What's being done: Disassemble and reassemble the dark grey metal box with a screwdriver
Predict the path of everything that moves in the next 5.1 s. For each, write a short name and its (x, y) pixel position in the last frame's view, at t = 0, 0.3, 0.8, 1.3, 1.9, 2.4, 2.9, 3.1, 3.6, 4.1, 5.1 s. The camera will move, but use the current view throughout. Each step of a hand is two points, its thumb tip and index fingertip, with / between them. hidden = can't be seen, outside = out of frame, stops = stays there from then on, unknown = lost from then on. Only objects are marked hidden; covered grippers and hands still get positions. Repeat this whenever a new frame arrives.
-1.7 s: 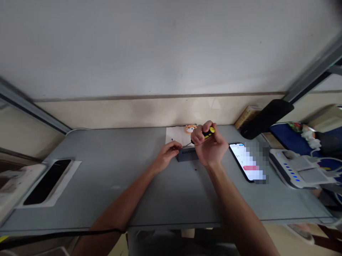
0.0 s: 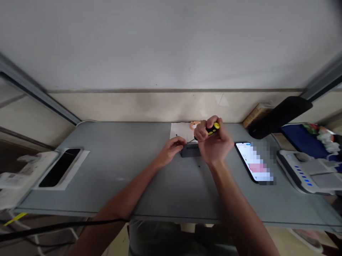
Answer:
black and yellow screwdriver: (207, 132) (207, 132) (206, 132) (209, 130) (214, 129) (209, 144) (203, 149) (211, 144) (220, 134) (217, 134) (226, 133)
small black screw: (199, 166) (199, 166) (199, 166) (199, 166) (199, 166) (199, 166) (199, 167) (194, 164) (181, 141) (179, 140) (174, 138)
left hand: (183, 147)/(184, 146) (184, 146)/(184, 146) (184, 146)/(184, 146) (184, 146)/(185, 146) (185, 143)/(183, 147) (172, 136)/(173, 137) (176, 137)/(181, 137) (192, 156)/(195, 152) (183, 141)/(182, 143) (178, 136)/(176, 138) (168, 140)/(171, 141)
right hand: (225, 112)/(212, 130) (220, 114)/(210, 130) (218, 115)/(210, 130) (218, 115)/(213, 129) (227, 113)/(220, 128) (210, 129)/(209, 143) (201, 136)/(202, 150) (214, 128)/(215, 143) (235, 119)/(236, 129) (229, 122)/(230, 128) (243, 120)/(241, 128)

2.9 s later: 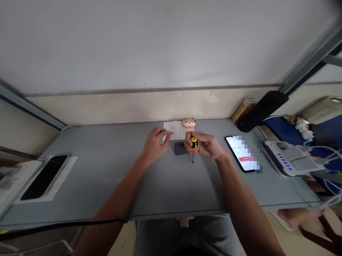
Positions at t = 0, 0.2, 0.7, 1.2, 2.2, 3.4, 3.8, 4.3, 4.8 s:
black and yellow screwdriver: (194, 144) (201, 139) (210, 129) (207, 129) (216, 128) (209, 129) (202, 133) (207, 130) (205, 132)
small black screw: (192, 162) (187, 159) (174, 139) (172, 138) (168, 137) hidden hidden hidden hidden
left hand: (169, 135)/(174, 135) (184, 152)/(188, 149) (176, 138)/(175, 141) (171, 134)/(170, 137) (161, 139)/(165, 139) (180, 147)/(184, 142) (181, 152)/(184, 142) (184, 158)/(188, 142) (185, 159)/(188, 143)
right hand: (192, 132)/(193, 145) (203, 123)/(205, 138) (222, 114)/(223, 123) (218, 117)/(218, 122) (230, 114)/(228, 122) (211, 115)/(212, 124) (200, 119)/(201, 130) (206, 116)/(206, 128) (210, 117)/(206, 131)

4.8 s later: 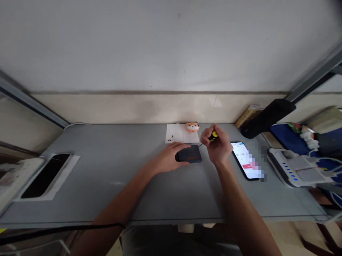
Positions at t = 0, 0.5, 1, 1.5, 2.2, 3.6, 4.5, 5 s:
black and yellow screwdriver: (211, 138) (193, 143) (204, 138) (212, 138) (198, 142) (199, 142) (222, 138) (229, 138)
dark grey metal box cover: (189, 154) (185, 156) (195, 155) (202, 154) (207, 154) stops
green circuit board: hidden hidden (179, 154) (179, 155) (182, 155) (181, 176) (179, 173) (179, 173)
left hand: (188, 164)/(191, 147) (179, 165)/(186, 153) (170, 164)/(183, 146) (171, 163)/(179, 145) (180, 160)/(185, 148) (182, 184)/(184, 167) (183, 140)/(183, 141) (184, 138)/(183, 138)
right hand: (217, 124)/(212, 138) (195, 132)/(192, 145) (205, 126)/(204, 137) (214, 123)/(213, 136) (199, 132)/(197, 143) (198, 130)/(199, 142) (235, 125)/(232, 135) (243, 130)/(243, 136)

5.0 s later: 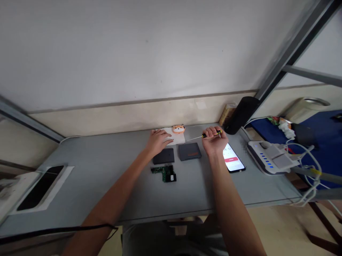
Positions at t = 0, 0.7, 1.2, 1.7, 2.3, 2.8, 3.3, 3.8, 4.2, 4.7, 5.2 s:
black and yellow screwdriver: (207, 135) (197, 136) (190, 141) stops
dark grey metal box cover: (189, 151) (189, 151) (181, 151) stops
green circuit board: (166, 173) (166, 173) (166, 173) (172, 174) (172, 171) stops
left hand: (171, 141)/(170, 140) (153, 151)/(157, 150) (157, 153)/(158, 151) (178, 179)/(178, 175) (152, 150)/(155, 154) (151, 153)/(153, 158) (151, 150)/(154, 150) (150, 149)/(154, 145) (150, 149)/(155, 145) (152, 150)/(156, 147) (151, 151)/(156, 150)
right hand: (217, 127)/(219, 132) (189, 138)/(190, 138) (183, 144)/(184, 143) (180, 144)/(181, 143) (181, 144)/(181, 144) stops

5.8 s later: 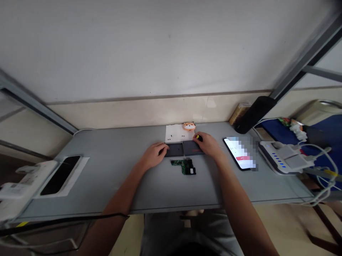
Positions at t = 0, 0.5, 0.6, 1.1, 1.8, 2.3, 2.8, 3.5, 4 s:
black and yellow screwdriver: (200, 138) (200, 137) (201, 138) (201, 137) (198, 170) (188, 148) (188, 146) (187, 148) (187, 149)
green circuit board: (185, 166) (185, 166) (185, 166) (185, 166) (184, 166) (176, 144) (178, 145) stops
left hand: (166, 148)/(169, 151) (166, 148)/(169, 151) (166, 148)/(169, 152) (167, 148)/(170, 151) (160, 148)/(163, 147) (159, 147)/(163, 146) (161, 148)/(163, 148) (162, 147)/(165, 146) (163, 146)/(165, 146)
right hand: (195, 139)/(192, 140) (195, 139)/(193, 139) (196, 138)/(193, 139) (196, 139)/(193, 139) (187, 170)/(187, 166) (179, 153)/(179, 146) (180, 150)/(181, 146) (178, 154)/(178, 149) (178, 154)/(179, 149)

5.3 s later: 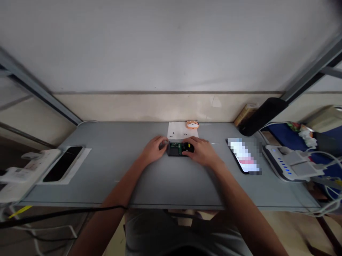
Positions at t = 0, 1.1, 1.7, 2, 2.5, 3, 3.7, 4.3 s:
black and yellow screwdriver: (192, 146) (228, 137) (209, 133) (207, 133) (202, 133) (205, 131) (205, 134) (201, 136)
left hand: (165, 144)/(168, 143) (183, 156)/(187, 143) (183, 155)/(187, 144) (183, 154)/(186, 143) (183, 154)/(187, 144) (183, 154)/(186, 144) (180, 143)/(181, 144) (179, 146)/(180, 148)
right hand: (184, 152)/(182, 143) (244, 122)/(236, 133) (211, 123)/(212, 130) (208, 123)/(210, 130) (198, 129)/(202, 131) (206, 124)/(208, 129) (206, 123)/(206, 131) (199, 127)/(203, 130)

